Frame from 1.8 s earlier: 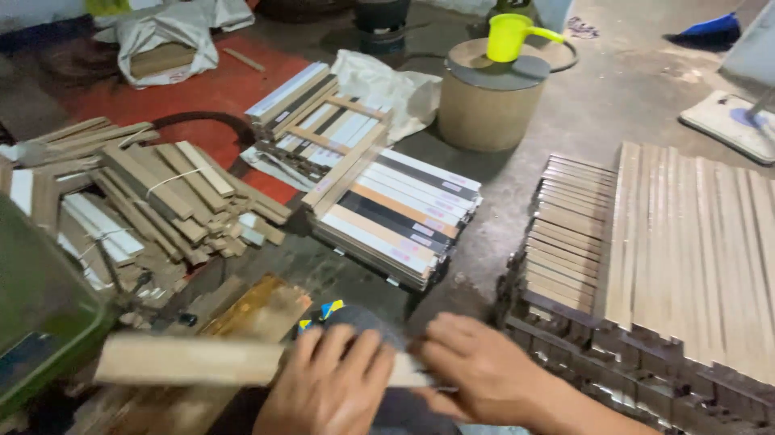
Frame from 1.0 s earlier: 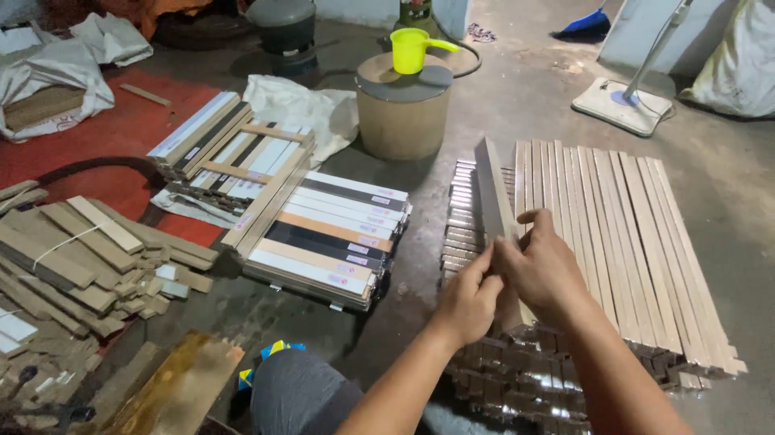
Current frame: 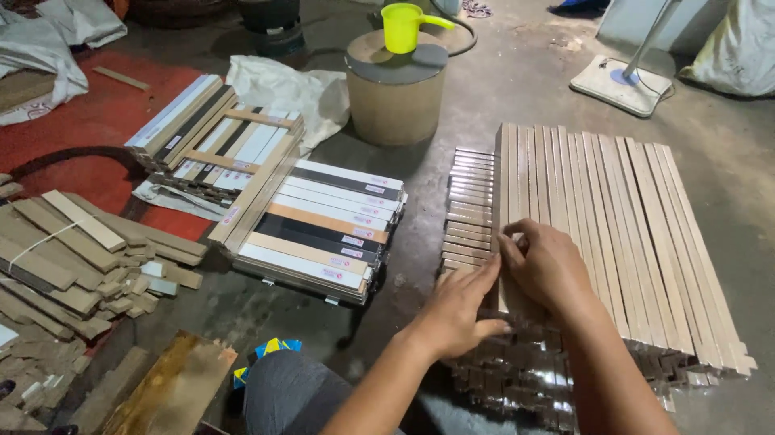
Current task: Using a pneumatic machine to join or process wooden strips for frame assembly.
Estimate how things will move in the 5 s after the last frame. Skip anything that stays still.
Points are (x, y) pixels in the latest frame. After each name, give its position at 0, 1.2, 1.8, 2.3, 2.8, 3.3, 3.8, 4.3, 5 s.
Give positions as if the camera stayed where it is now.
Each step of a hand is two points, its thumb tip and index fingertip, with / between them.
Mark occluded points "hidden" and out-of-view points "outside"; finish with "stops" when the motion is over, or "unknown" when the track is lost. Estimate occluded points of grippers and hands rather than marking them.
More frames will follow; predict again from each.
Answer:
bunch of tan and black strips with a pink label: (254, 187) (254, 187) (254, 187) (254, 187) (254, 187) (254, 187) (254, 179) (264, 187) (326, 244)
left hand: (510, 327)/(500, 253) (496, 332)/(510, 298) (513, 340)/(510, 286) (294, 296)/(294, 281) (221, 278)/(205, 265) (222, 283)/(207, 271) (218, 287)/(209, 276) (215, 271)/(212, 262) (315, 286)/(303, 293)
right hand: (497, 236)/(505, 233) (519, 294)/(521, 259) (513, 301)/(511, 252) (312, 289)/(308, 284) (229, 255)/(240, 234) (217, 258)/(213, 230) (217, 256)/(212, 228) (235, 240)/(237, 235) (308, 347)/(308, 336)

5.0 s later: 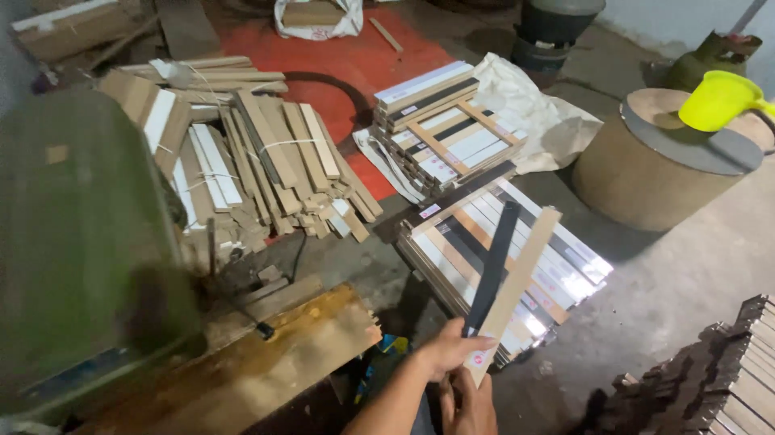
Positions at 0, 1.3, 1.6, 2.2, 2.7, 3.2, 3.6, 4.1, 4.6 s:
bunch of tan and black strips with a pink label: (509, 290) (327, 384) (271, 359) (234, 348) (231, 349) (221, 354) (223, 353) (223, 354) (218, 357)
left hand: (492, 336)/(460, 322) outside (148, 434)/outside (110, 420)/(104, 429) (106, 422)/(110, 425) (91, 431)/(96, 433) (91, 432)/(98, 432) (92, 433)/(91, 432) (209, 383)/(199, 366)
right hand: (444, 384)/(447, 371) (390, 318)/(418, 294) (347, 310)/(376, 296) (330, 301)/(344, 294) (331, 298)/(341, 295) (327, 303)/(333, 298) (328, 302)/(335, 295) (326, 304)/(333, 299) (264, 321)/(275, 331)

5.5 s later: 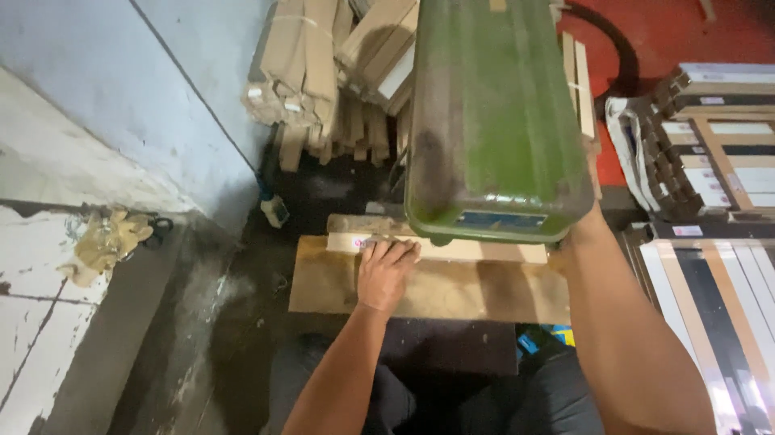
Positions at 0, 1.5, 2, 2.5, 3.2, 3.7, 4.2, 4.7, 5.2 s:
bunch of tan and black strips with a pink label: (436, 248) (437, 251) (437, 249) (436, 251) (437, 251) (473, 257) (484, 253) stops
machine feed lever with black knobs: hidden (570, 234) (584, 160) (547, 211) (518, 250) (518, 250) (518, 250) (518, 250) (516, 243)
left hand: (412, 260)/(417, 251) (410, 262)/(418, 250) (410, 265)/(418, 250) (413, 262)/(418, 251) (332, 246)/(313, 243) (360, 257)/(359, 254) (375, 249)/(379, 250) (409, 263)/(406, 243) (420, 280)/(421, 252)
right hand: (543, 154)/(530, 155) (567, 241)/(564, 233) (587, 158)/(585, 156) (542, 186)/(540, 166) (547, 260)/(547, 263) (580, 269)/(583, 268) (597, 269)/(597, 269) (583, 251)/(579, 250) (505, 227)/(498, 248)

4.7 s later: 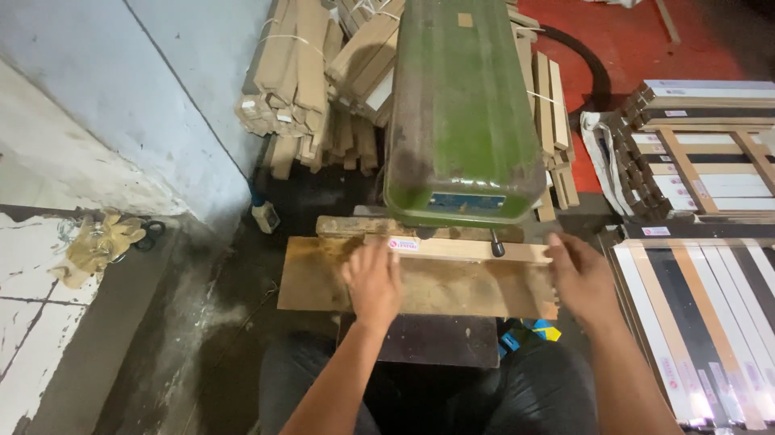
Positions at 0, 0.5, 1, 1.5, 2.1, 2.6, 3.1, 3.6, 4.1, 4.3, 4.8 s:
bunch of tan and black strips with a pink label: (463, 250) (467, 249) (465, 247) (467, 249) (469, 251) (468, 249) (469, 250) (469, 248) (467, 249) (472, 251) (509, 253)
machine feed lever with black knobs: (496, 247) (496, 239) (524, 236) (538, 208) (522, 230) (534, 212) (538, 146) (514, 218) (498, 248) stops
left hand: (394, 256)/(392, 238) (406, 274)/(407, 247) (403, 272)/(405, 246) (406, 273)/(406, 246) (407, 275)/(411, 247) (411, 275)/(411, 248) (410, 276)/(414, 249) (407, 273)/(413, 249) (364, 245)/(361, 246) (369, 249)/(371, 253) (404, 247)/(409, 252)
right hand: (552, 238)/(550, 240) (483, 219)/(478, 241) (516, 129)/(502, 129) (538, 221)/(538, 200) (528, 249)/(523, 227) (535, 220)/(531, 208) (533, 137)/(534, 135) (499, 223)/(506, 214) (566, 257)/(566, 263) (582, 262)/(582, 261) (612, 265)/(609, 265)

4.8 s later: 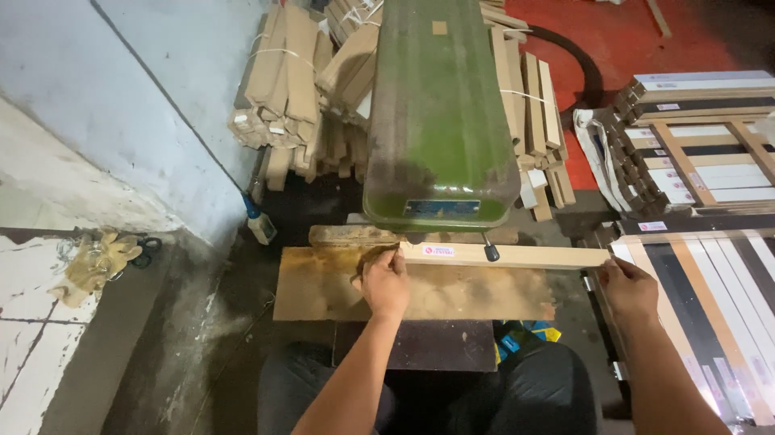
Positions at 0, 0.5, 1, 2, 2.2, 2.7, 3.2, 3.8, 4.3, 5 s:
machine feed lever with black knobs: (490, 250) (490, 250) (489, 247) (527, 168) (520, 226) (510, 232) (508, 232) (528, 175) (515, 225) (494, 251)
right hand: (608, 262)/(606, 263) (605, 258)/(625, 258) (482, 245)/(483, 270) (531, 196)/(522, 159) (519, 238)/(514, 218) (513, 256)/(509, 231) (512, 244)/(510, 229) (527, 166)/(523, 163) (492, 179)/(492, 163) (614, 270)/(627, 269)

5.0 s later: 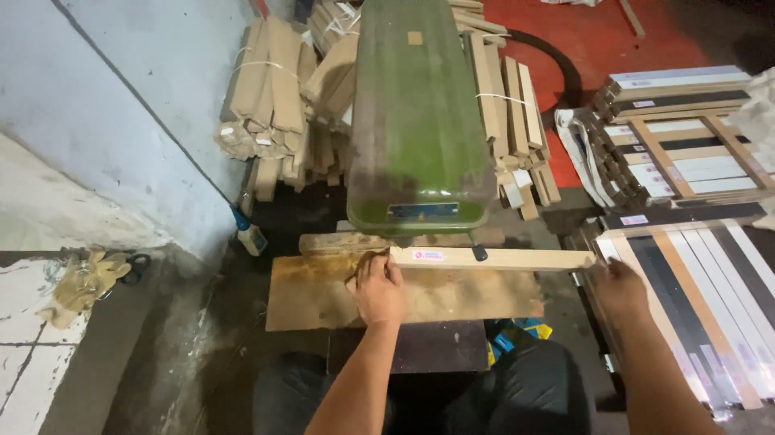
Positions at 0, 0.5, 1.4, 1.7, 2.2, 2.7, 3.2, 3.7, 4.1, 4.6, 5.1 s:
bunch of tan and black strips with a pink label: (492, 259) (437, 263) (357, 256) stops
machine feed lever with black knobs: (480, 251) (480, 251) (480, 251) (480, 251) (496, 241) (480, 249) (489, 231) (486, 232) (488, 233) (504, 165) (487, 234)
left hand: (389, 263)/(391, 267) (333, 273)/(333, 272) (249, 266)/(245, 265) (362, 268)/(356, 257) (386, 281)/(385, 256) (385, 283)/(387, 256) (389, 281)/(387, 256) (388, 283)/(392, 258) stops
right hand: (597, 263)/(610, 261) (543, 273)/(545, 269) (464, 260)/(463, 257) (494, 238)/(487, 251) (465, 223)/(452, 227) (467, 160)/(476, 129) (494, 246)/(489, 229) (499, 250)/(488, 229) (489, 246)/(489, 229) (498, 162)/(498, 159) (480, 216)/(474, 196)

